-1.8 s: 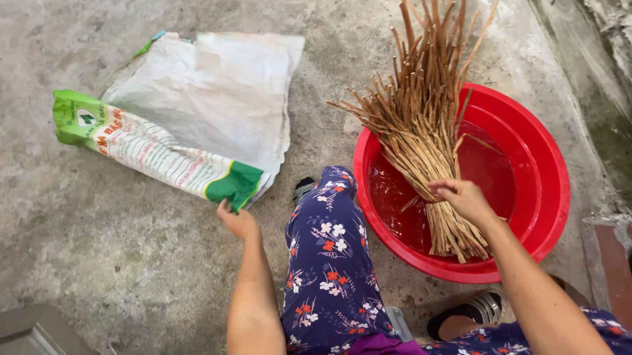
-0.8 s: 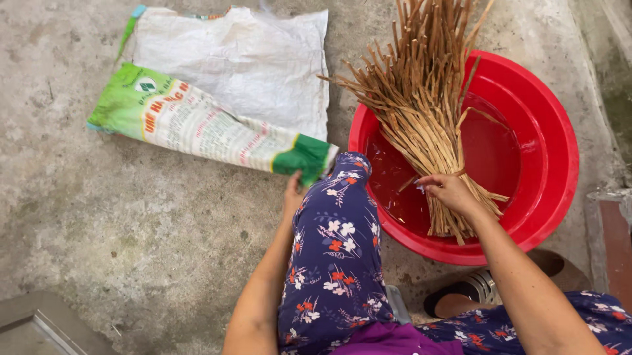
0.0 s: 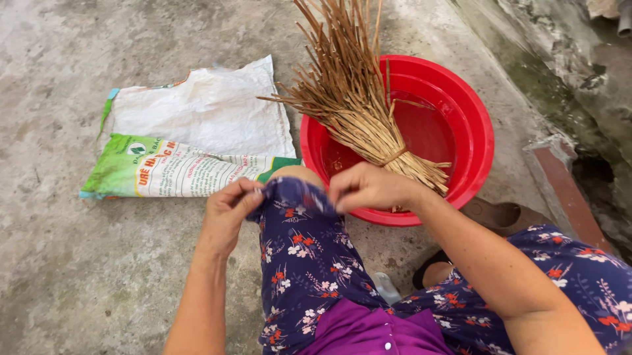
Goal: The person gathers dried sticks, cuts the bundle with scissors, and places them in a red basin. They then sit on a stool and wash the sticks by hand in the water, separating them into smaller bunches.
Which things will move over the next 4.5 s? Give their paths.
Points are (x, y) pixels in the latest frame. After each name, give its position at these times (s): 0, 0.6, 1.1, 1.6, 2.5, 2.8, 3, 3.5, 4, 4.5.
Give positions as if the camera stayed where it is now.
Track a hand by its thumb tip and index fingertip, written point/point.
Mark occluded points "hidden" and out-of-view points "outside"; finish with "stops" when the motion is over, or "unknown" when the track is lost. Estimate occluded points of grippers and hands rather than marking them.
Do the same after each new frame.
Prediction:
white woven sack with green print: (193, 136) (193, 136) (193, 136) (193, 136) (193, 136) (193, 136) (193, 136) (199, 126) (198, 134) (194, 170)
large bundle of dried stalks: (354, 106) (354, 106) (354, 106) (354, 106) (354, 106) (354, 106) (354, 106) (359, 110) (367, 116) (364, 113)
left hand: (259, 202)/(263, 196) (236, 218)/(241, 211) (248, 152)/(254, 145) (248, 156)/(253, 151) (242, 181)/(245, 178) (244, 182)/(242, 177) (246, 181)/(242, 169) (260, 187)/(265, 153) (226, 177)/(220, 172) (223, 226)/(216, 213)
right hand: (341, 210)/(336, 210) (563, 225)/(547, 221) (609, 240)/(599, 238) (589, 229)/(584, 227) (524, 312)/(520, 298) (556, 253)/(546, 230) (474, 188)/(464, 169) (381, 167)/(381, 130) (401, 160)/(397, 141) (384, 170)/(389, 137)

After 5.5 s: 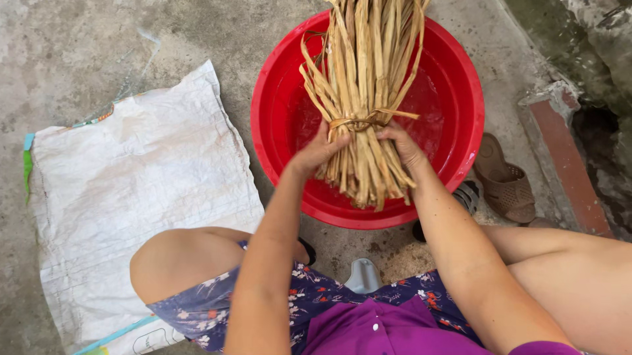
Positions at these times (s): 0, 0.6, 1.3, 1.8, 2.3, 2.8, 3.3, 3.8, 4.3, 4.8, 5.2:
large bundle of dried stalks: (363, 79) (353, 87) (348, 92) (354, 91) (355, 88) (354, 94) (354, 91) (359, 89) (355, 90) (356, 88) (362, 87)
left hand: (350, 135)/(325, 112) (355, 151)/(337, 134) (348, 150)/(333, 136) (352, 154)/(316, 132) (356, 156)/(330, 132) (356, 155)/(327, 129) (347, 145)/(342, 135) (351, 148)/(348, 140) (353, 137)/(349, 134) (350, 128)/(344, 121) (357, 148)/(325, 125)
right hand: (377, 137)/(365, 120) (368, 126)/(370, 122) (374, 113)/(371, 113) (340, 141)/(342, 146) (371, 140)/(374, 142) (375, 127)/(376, 124) (355, 137)/(350, 129) (358, 142)/(363, 138) (356, 144)/(358, 139) (357, 136)/(356, 136) (379, 127)/(380, 127)

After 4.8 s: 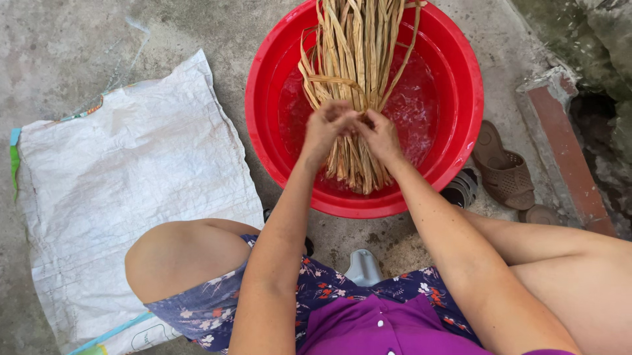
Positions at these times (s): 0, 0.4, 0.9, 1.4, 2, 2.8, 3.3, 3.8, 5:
large bundle of dried stalks: (355, 74) (361, 74) (357, 56) (356, 54) (338, 66) (328, 51) (335, 65) (339, 65) (498, 74)
brown slide sandal: (503, 168) (503, 168) (503, 168) (503, 168) (503, 168) (497, 164) (491, 209) hidden (510, 231)
left hand: (349, 115)/(343, 108) (356, 136)/(323, 114) (361, 131)/(347, 119) (356, 122)/(349, 128) (349, 126)/(349, 128) (347, 128)/(348, 131) (353, 131)/(348, 136) (356, 127)/(351, 131) (523, 118)/(513, 122)
right hand: (357, 125)/(355, 124) (378, 115)/(380, 115) (371, 118)/(370, 134) (367, 109)/(370, 119) (382, 141)/(396, 122) (496, 196)/(500, 180) (511, 233)/(519, 238) (403, 120)/(411, 99) (507, 130)/(526, 116)

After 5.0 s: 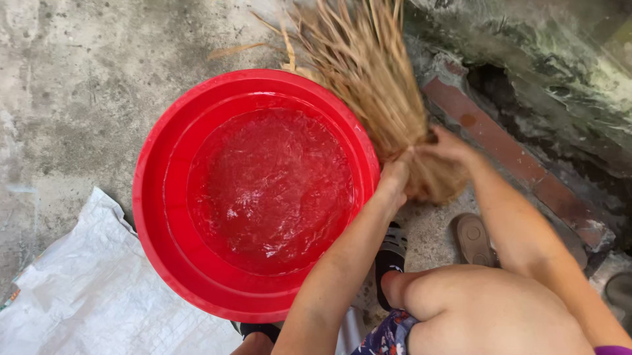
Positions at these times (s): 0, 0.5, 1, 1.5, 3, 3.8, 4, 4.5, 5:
small bunch of dried stalks: hidden hidden hidden hidden (383, 149) (255, 163) (274, 175) (244, 168) (245, 166)
left hand: (416, 144)/(414, 142) (376, 196)/(381, 187) (333, 196)/(335, 187) (312, 197)/(314, 189) (268, 204)/(270, 189) (271, 199)/(274, 198) (271, 200)/(278, 200) (257, 193)/(277, 187) (251, 197)/(265, 198)
right hand: (414, 146)/(429, 118) (421, 145)/(417, 140) (390, 176)/(387, 174) (396, 159)/(413, 147) (317, 112)/(307, 99) (271, 198)/(276, 191) (291, 173)/(301, 178) (253, 184)/(251, 191) (279, 165)/(284, 163)

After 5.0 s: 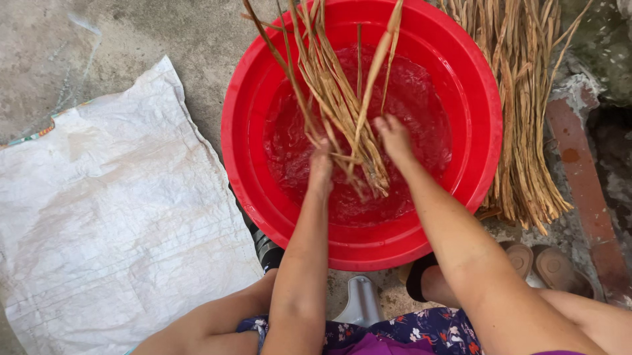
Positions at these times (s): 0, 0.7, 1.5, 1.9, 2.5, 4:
small bunch of dried stalks: (338, 104) (346, 112) (330, 110) (319, 115) (377, 119) (373, 133)
left hand: (329, 139)/(336, 145) (321, 134)/(307, 134) (338, 141)/(358, 144) (333, 142)/(337, 147) (358, 142)/(356, 145) (381, 165)/(371, 151)
right hand: (379, 118)/(377, 118) (362, 146)/(364, 142) (343, 147)/(335, 155) (340, 156)/(341, 151) (370, 121)/(374, 125) (363, 125)/(366, 128)

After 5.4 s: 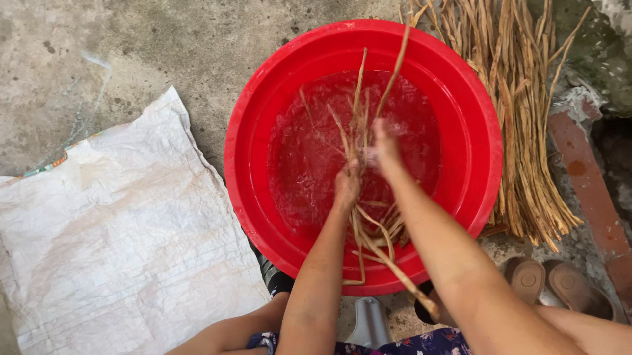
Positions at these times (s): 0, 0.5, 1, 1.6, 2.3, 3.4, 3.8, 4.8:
small bunch of dried stalks: (363, 192) (358, 202) (352, 205) (363, 218) (321, 156) (334, 131) (343, 136) (340, 159)
left hand: (357, 161)/(361, 167) (337, 153)/(358, 158) (321, 146)/(341, 140) (358, 170)/(356, 171) (287, 83)/(271, 68) (326, 145)/(330, 144) (352, 166)/(337, 158) (356, 198)/(345, 197)
right hand: (374, 126)/(371, 128) (350, 141)/(345, 151) (327, 151)/(321, 142) (349, 147)/(353, 133) (376, 123)/(365, 124) (349, 141)/(347, 149) (363, 164)/(363, 162) (363, 213)/(363, 205)

